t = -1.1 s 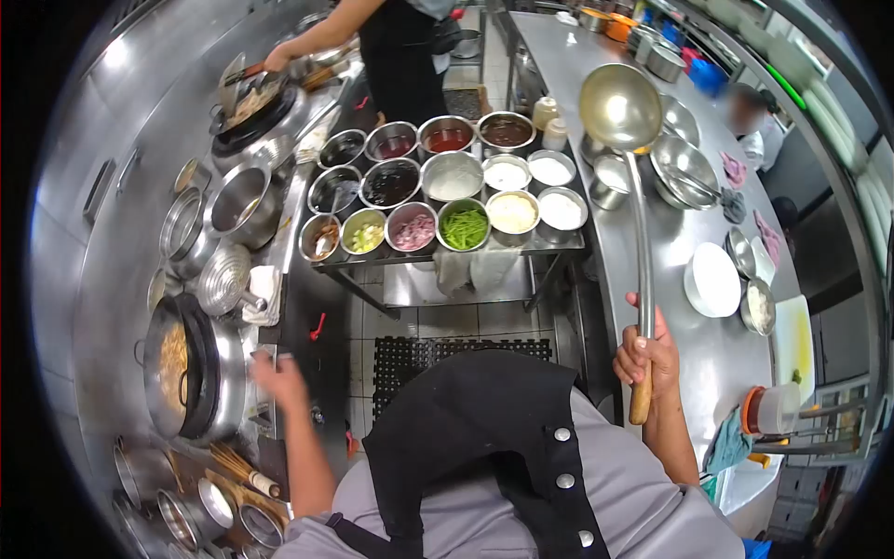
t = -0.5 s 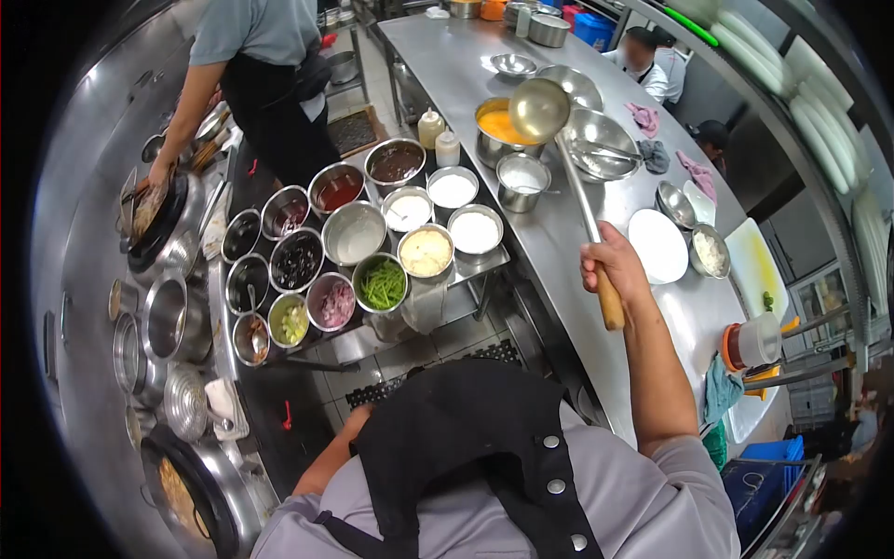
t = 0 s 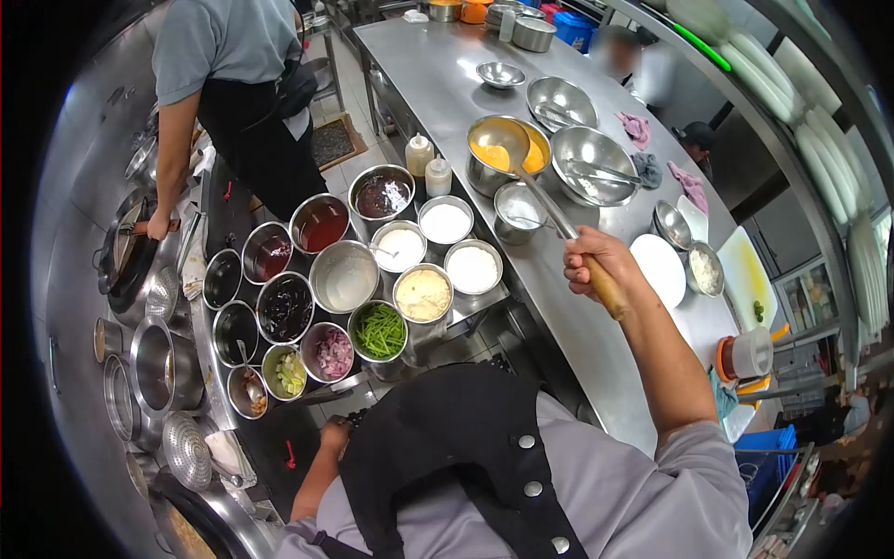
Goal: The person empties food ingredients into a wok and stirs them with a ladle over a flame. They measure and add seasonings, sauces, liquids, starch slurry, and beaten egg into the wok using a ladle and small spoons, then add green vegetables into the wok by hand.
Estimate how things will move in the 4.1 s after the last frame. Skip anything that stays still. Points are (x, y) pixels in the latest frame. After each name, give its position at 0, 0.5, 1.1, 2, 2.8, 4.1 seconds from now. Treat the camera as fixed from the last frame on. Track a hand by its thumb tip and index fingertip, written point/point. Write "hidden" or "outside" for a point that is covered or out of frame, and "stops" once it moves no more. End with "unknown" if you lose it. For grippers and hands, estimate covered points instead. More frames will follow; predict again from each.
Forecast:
long steel ladle with wooden handle: (545, 204) (621, 178) (641, 177) (543, 481) outside outside
left hand: (353, 423)/(348, 417) (377, 506)/(368, 500) (408, 500)/(399, 496) (430, 510)/(421, 504) outside outside
right hand: (568, 240)/(564, 233) (643, 213)/(622, 207) (657, 213)/(639, 206) (637, 396)/(598, 381) outside outside

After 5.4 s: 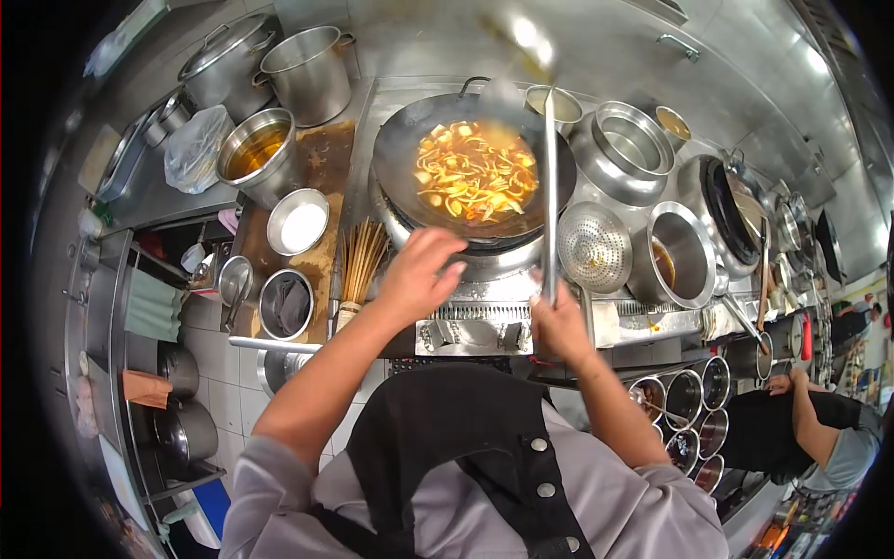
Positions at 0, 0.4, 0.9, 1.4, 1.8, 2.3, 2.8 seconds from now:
long steel ladle with wooden handle: (550, 175) (509, 231) (626, 283) (603, 307) (618, 307) stops
black wok with food: (472, 168) (473, 160) (473, 163) (519, 158) (559, 168) (639, 294) (639, 294)
left hand: (463, 263)/(463, 243) (491, 239)/(484, 234) (479, 239)/(469, 236) (500, 194)/(485, 191) (516, 179)/(503, 170) (551, 408)/(558, 401) (405, 413)/(404, 403)
right hand: (530, 296)/(533, 275) (520, 327)/(520, 320) (598, 363)/(604, 344) (598, 401)/(595, 397) (637, 532)/(640, 531) (663, 489)/(663, 483) (668, 502)/(671, 499)

